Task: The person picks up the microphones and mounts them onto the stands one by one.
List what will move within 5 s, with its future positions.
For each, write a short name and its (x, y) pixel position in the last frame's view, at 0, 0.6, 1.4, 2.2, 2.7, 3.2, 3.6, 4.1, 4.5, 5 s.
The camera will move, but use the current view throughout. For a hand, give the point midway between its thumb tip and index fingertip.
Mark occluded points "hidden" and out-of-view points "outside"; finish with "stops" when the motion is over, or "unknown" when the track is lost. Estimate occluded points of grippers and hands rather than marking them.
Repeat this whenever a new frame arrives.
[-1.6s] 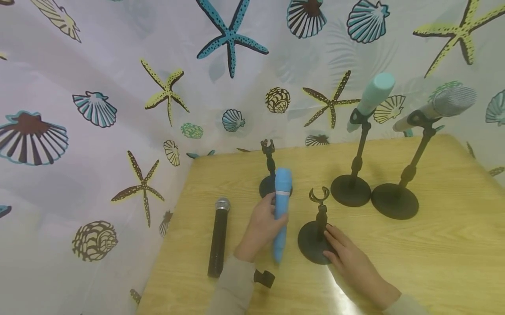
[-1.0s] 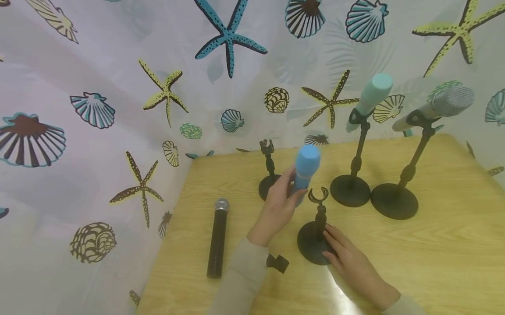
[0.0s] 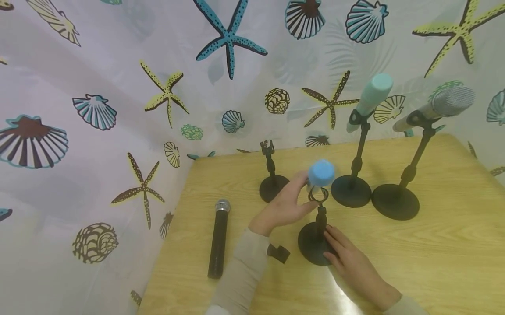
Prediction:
blue microphone: (319, 178) (319, 179) (320, 188) stops
left hand: (316, 185) (318, 190) (320, 195) (310, 200) (325, 206) (326, 206) (326, 205) (326, 213) (322, 228) (320, 231)

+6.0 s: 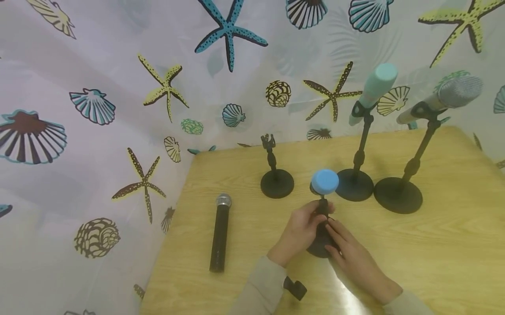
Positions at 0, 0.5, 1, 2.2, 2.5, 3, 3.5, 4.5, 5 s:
blue microphone: (324, 184) (324, 184) (324, 184) (324, 184) (324, 184) (324, 184) (324, 184) (324, 171) (325, 168)
left hand: (328, 209) (328, 211) (328, 209) (329, 209) (328, 210) (327, 210) (329, 204) (330, 195) (330, 193)
right hand: (325, 233) (324, 233) (325, 234) (325, 234) (324, 233) (323, 233) (324, 233) (324, 233) (323, 216)

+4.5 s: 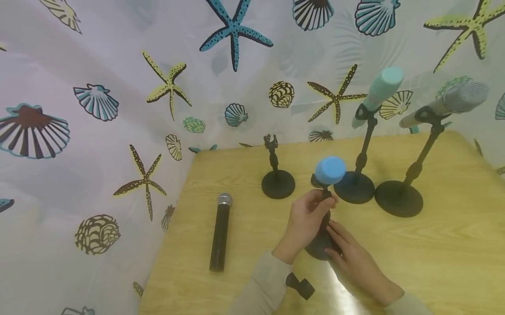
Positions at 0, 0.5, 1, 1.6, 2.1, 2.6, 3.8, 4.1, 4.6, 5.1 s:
left hand: (333, 197) (333, 195) (334, 192) (334, 190) (335, 191) (334, 191) (333, 198) (333, 206) (335, 212) (335, 214)
right hand: (325, 235) (324, 218) (322, 210) (319, 211) (319, 211) (319, 214) (319, 212) (321, 227) (321, 233) (321, 235)

